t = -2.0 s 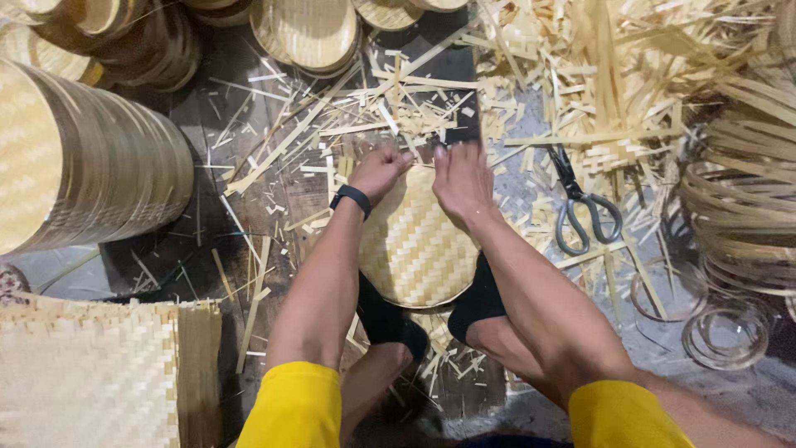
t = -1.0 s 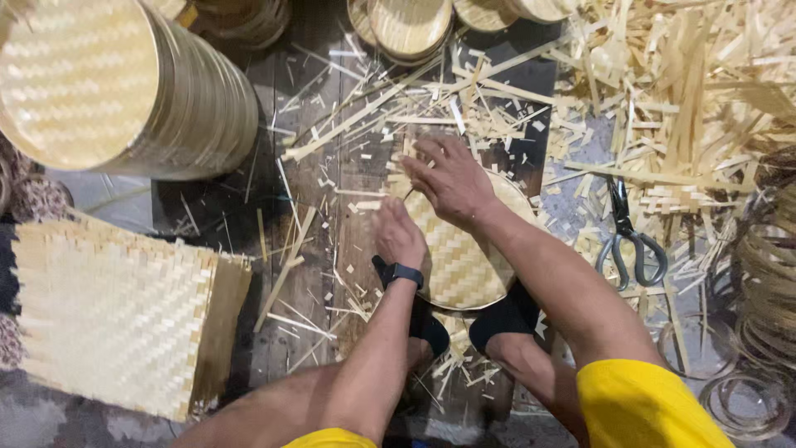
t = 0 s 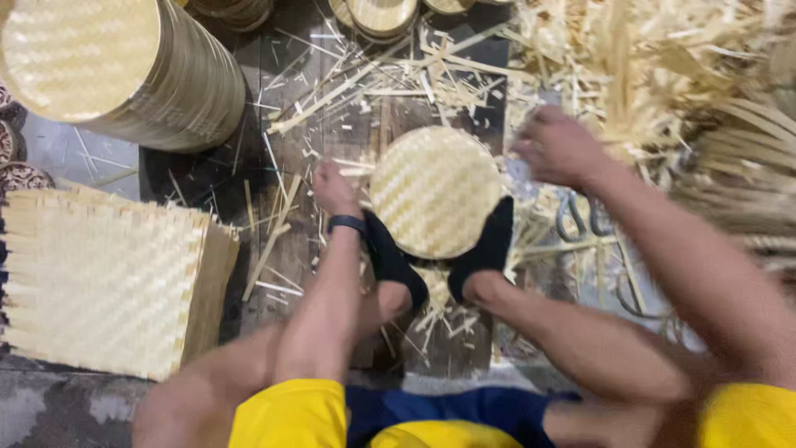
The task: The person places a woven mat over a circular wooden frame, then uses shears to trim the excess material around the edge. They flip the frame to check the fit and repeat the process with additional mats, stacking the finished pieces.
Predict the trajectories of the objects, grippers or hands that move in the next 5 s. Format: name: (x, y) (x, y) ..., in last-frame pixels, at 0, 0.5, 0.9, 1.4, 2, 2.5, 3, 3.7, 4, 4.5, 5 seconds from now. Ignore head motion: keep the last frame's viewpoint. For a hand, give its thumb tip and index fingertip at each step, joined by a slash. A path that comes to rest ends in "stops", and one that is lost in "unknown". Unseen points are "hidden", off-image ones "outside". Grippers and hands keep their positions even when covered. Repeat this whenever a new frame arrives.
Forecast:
round woven bamboo tray: (435, 192) (435, 192) (443, 172) (455, 182) (474, 168) (466, 169) (469, 172) (475, 177) (475, 178) (475, 183) (477, 190)
round wooden mold: hidden hidden hidden (450, 191) (469, 175) (461, 177) (463, 180) (469, 183) (468, 183) (470, 187) (471, 193)
metal shears: (578, 212) (578, 212) (578, 212) (578, 212) (590, 187) (568, 222) (548, 201) (557, 178) (542, 162) (553, 171) (552, 174)
left hand: (327, 161)/(330, 165) (345, 165)/(349, 183) (364, 146)/(351, 153) (375, 166)/(372, 163) (474, 239)/(489, 146) (497, 194)/(440, 141) (499, 196)/(460, 135) (491, 218)/(482, 143) (489, 221)/(482, 145) (500, 203)/(470, 146) (492, 229)/(494, 163)
right hand: (514, 150)/(518, 140) (567, 239)/(575, 232) (506, 167)/(513, 174) (549, 180)/(521, 177) (577, 217)/(597, 207) (550, 236)/(569, 232) (540, 212)/(560, 210) (555, 190)/(578, 188) (554, 176)/(568, 172) (561, 181)/(575, 174) (558, 186)/(581, 180)

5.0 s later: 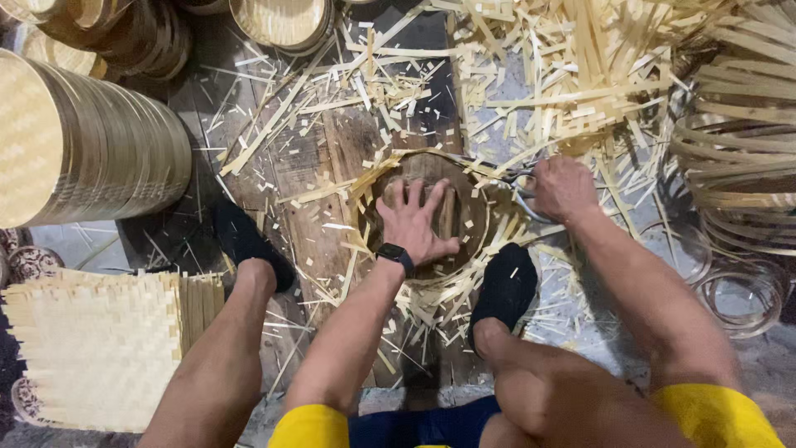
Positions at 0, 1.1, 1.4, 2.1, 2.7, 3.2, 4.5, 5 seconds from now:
round woven bamboo tray: (425, 215) (423, 222) (417, 225) (411, 225) (406, 226) (405, 223) (406, 232) (403, 233)
round wooden mold: (427, 217) (424, 223) (418, 226) (411, 226) (407, 227) (407, 225) (406, 232) (403, 233)
metal shears: (512, 178) (485, 181) (485, 185) (483, 196) (492, 176) (500, 187) (494, 181) (575, 178)
left hand: (456, 248)/(443, 182) (442, 259)/(415, 179) (434, 264)/(416, 180) (442, 254)/(421, 192) (436, 254)/(411, 190) (441, 240)/(395, 188) (413, 281)/(438, 217) (433, 256)/(436, 202)
right hand: (525, 188)/(550, 176) (508, 174)/(517, 166) (544, 192)/(563, 177) (492, 190)/(507, 183) (500, 179)/(515, 172) (502, 194)/(522, 179) (502, 183)/(518, 179) (562, 214)/(604, 192)

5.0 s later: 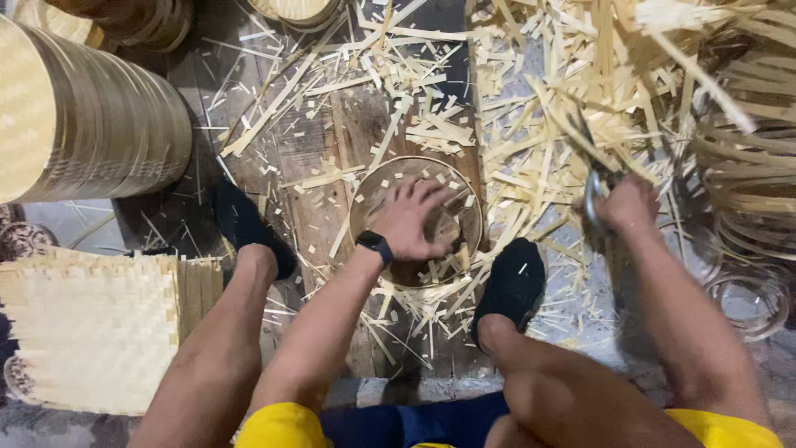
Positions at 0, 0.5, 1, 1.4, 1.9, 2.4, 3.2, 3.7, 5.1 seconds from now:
round woven bamboo tray: (415, 221) (432, 223) (427, 223) (420, 224) (422, 223) (431, 189) (432, 180) (394, 153) (439, 163)
round wooden mold: (415, 221) (433, 225) (429, 225) (421, 223) (423, 222) (433, 188) (433, 180) (415, 154) (454, 180)
left hand: (445, 246)/(450, 190) (446, 160)/(435, 156) (444, 157)/(437, 154) (365, 204)/(360, 202) (362, 222)/(355, 227) (378, 223)/(380, 230) (414, 238)/(413, 242) (368, 200)/(350, 165) (391, 215)/(392, 178)
right hand: (579, 205)/(624, 183) (487, 203)/(490, 204) (488, 203)/(495, 205) (478, 223)/(488, 219) (478, 223)/(489, 227) (491, 197)/(499, 198) (488, 190)/(503, 186) (392, 210)/(463, 117) (445, 203)/(466, 169)

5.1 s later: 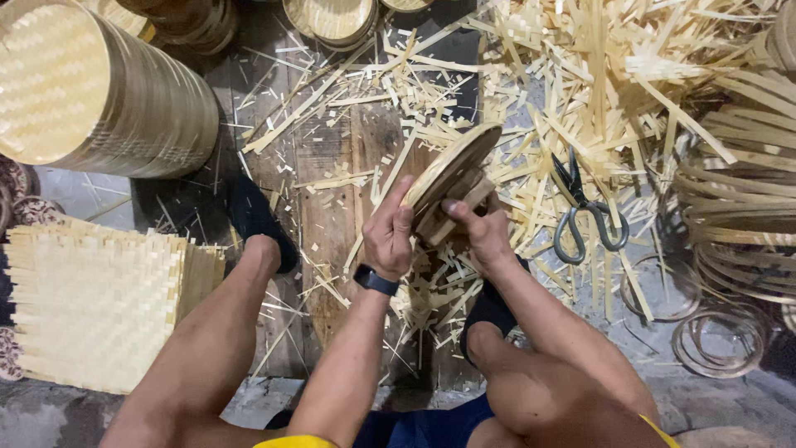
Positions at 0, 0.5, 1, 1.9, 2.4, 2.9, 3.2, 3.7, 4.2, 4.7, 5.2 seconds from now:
round woven bamboo tray: (448, 168) (396, 169) (369, 168) (420, 188) (424, 176) (206, 46) (13, 76) (34, 74) (55, 81) stops
round wooden mold: (458, 189) (476, 215) (457, 201) stops
square woven bamboo mat: (94, 306) (94, 306) (94, 306) (94, 306) (94, 306) (94, 306) (94, 306) (94, 306) (94, 306) (111, 294) (315, 175)
left hand: (403, 207)/(406, 177) (336, 164)/(341, 152) (280, 152)/(297, 161) (355, 214)/(354, 211) (450, 249)/(463, 224) (229, 148)/(229, 146) (99, 129)/(91, 107) (110, 138)/(106, 112) (156, 231)/(113, 210) (130, 305)/(129, 306) (320, 274)/(328, 242)
right hand: (450, 204)/(469, 181) (518, 230)/(483, 215) (506, 219)/(473, 212) (501, 248)/(504, 242) (503, 245)/(505, 241) (511, 240)/(514, 234) (515, 237)/(516, 231) (518, 236)/(520, 228) (519, 236)/(523, 230) (521, 237)/(525, 230) (532, 213)/(524, 214)

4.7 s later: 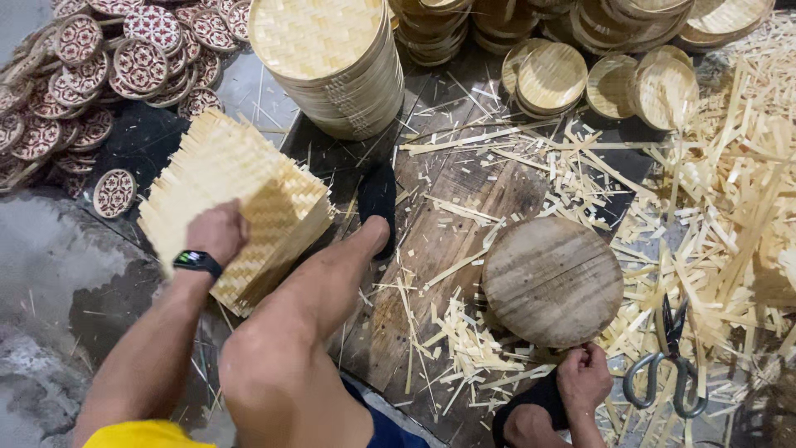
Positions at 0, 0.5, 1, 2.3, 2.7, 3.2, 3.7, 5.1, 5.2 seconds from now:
square woven bamboo mat: (224, 199) (490, 204) (539, 284) (528, 266) (544, 259) (532, 264) stops
thin bamboo hoop: hidden hidden hidden hidden hidden outside (636, 413) (634, 361) (624, 357)
left hand: (243, 217)/(239, 217) (460, 282)/(481, 260) (476, 261)/(464, 252) (483, 330)/(529, 298) (499, 321)/(541, 289) (699, 345)/(724, 314) (617, 240)/(612, 301) (593, 253)/(582, 279) (591, 247)/(574, 274)
right hand: (579, 349)/(584, 345) (607, 333)/(595, 330) (597, 326)/(600, 324) outside outside outside (623, 316)/(647, 304) (720, 292)/(741, 321) (690, 281)/(707, 316)

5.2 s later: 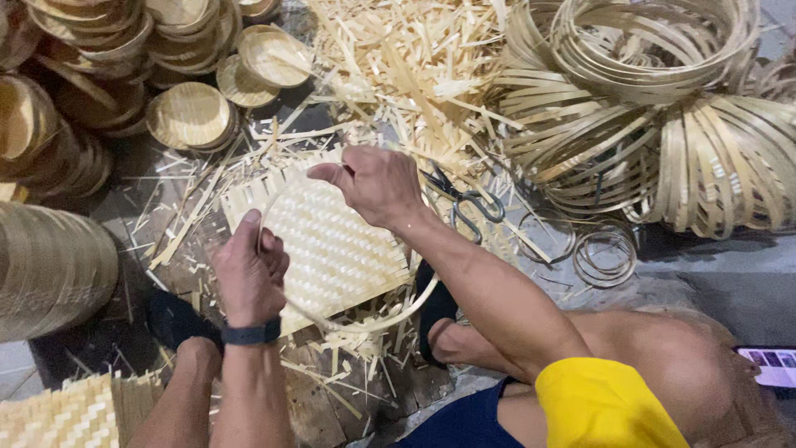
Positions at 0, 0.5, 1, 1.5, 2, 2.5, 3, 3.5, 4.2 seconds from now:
thin bamboo hoop: (348, 249) (326, 244) (301, 222) (293, 216) (289, 221) (305, 238) (309, 238) stops
left hand: (253, 211)/(264, 238) (223, 223)/(236, 247) (194, 224)/(217, 240) (193, 235)/(214, 249) (194, 240)/(208, 243) (253, 265)/(243, 251) (253, 264)/(246, 260) (256, 266)/(248, 259) (258, 267)/(251, 264)
right hand: (312, 174)/(356, 178) (330, 147)/(355, 170) (363, 149)/(358, 181) (364, 148)/(364, 179) (350, 177)/(348, 178) (355, 215)/(359, 204) (357, 215)/(362, 209) (361, 215)/(366, 209) (355, 221)/(362, 207)

